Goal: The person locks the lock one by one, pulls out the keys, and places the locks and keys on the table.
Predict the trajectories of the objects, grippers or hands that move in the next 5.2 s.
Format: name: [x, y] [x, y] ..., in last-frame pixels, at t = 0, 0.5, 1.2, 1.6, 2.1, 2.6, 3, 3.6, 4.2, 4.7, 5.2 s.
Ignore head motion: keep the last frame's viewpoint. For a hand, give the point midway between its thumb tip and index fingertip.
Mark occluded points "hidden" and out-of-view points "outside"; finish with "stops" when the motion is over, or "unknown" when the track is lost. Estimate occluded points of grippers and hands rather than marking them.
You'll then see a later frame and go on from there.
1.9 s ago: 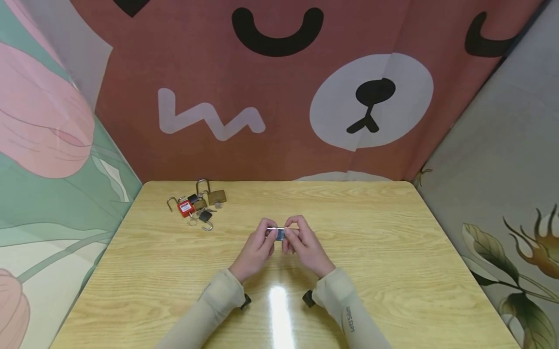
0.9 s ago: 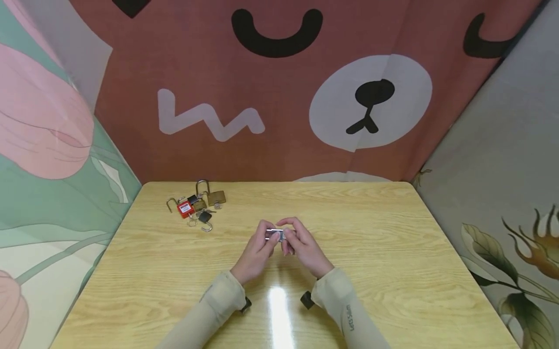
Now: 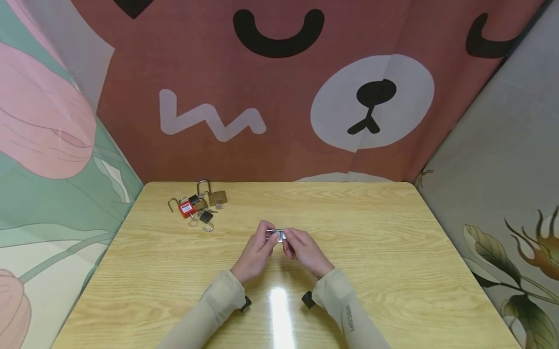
silver padlock: [279, 236] [280, 236] [281, 239] [281, 237] [281, 237] [281, 236] [280, 233] [275, 233] [275, 234] [275, 234] [269, 229]
right hand: [286, 239] [288, 241] [289, 243] [289, 242] [289, 241] [287, 241] [287, 239] [281, 239] [282, 240] [277, 245] [283, 243]

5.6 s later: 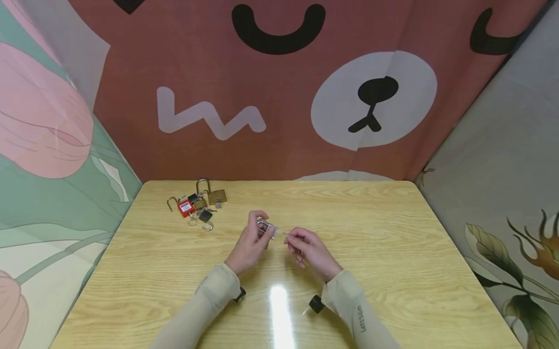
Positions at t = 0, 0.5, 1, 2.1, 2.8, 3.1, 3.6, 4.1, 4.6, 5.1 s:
silver padlock: [269, 229] [268, 226] [267, 224] [265, 224] [275, 228] [277, 226] [286, 222] [307, 217] [317, 214] [316, 219]
bunch of silver keys: [287, 236] [291, 235] [298, 234] [314, 227] [322, 232] stops
left hand: [274, 223] [274, 223] [273, 222] [272, 223] [279, 227] [282, 227] [292, 223] [303, 223] [311, 221] [313, 229]
right hand: [288, 241] [293, 240] [298, 238] [311, 231] [278, 230] [277, 229] [285, 225] [304, 217] [314, 214] [314, 221]

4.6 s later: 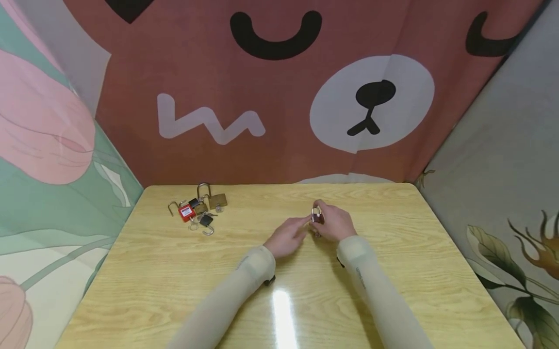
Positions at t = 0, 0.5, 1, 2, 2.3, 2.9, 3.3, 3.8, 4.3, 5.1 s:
black padlock: [206, 221] [206, 221] [206, 221] [208, 222] [209, 223] [215, 228] [230, 223] [251, 223] [264, 223] [272, 222]
left hand: [311, 224] [313, 231] [312, 235] [229, 215] [207, 225] [219, 229] [237, 225] [260, 227] [269, 226] [277, 225]
right hand: [315, 217] [314, 223] [314, 224] [294, 218] [274, 224] [247, 235] [247, 224] [263, 219] [273, 214] [277, 213]

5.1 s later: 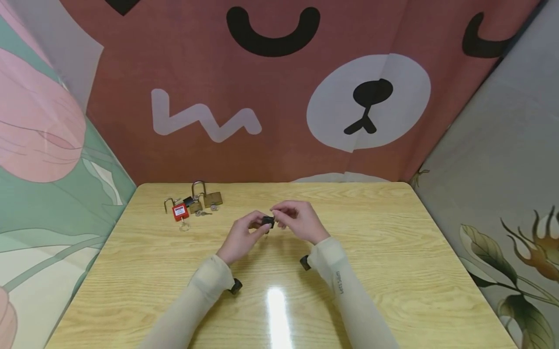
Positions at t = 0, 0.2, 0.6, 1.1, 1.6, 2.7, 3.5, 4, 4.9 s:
black padlock: [268, 222] [266, 221] [266, 223] [266, 221] [266, 221] [270, 224] [264, 223] [251, 214] [255, 218]
small silver key: hidden hidden hidden hidden hidden hidden [273, 227] [281, 222] [294, 225]
left hand: [273, 224] [271, 223] [272, 224] [272, 221] [273, 222] [275, 228] [270, 219] [259, 211] [262, 214]
right hand: [274, 213] [275, 211] [278, 218] [279, 216] [276, 219] [275, 214] [275, 227] [285, 226] [299, 226]

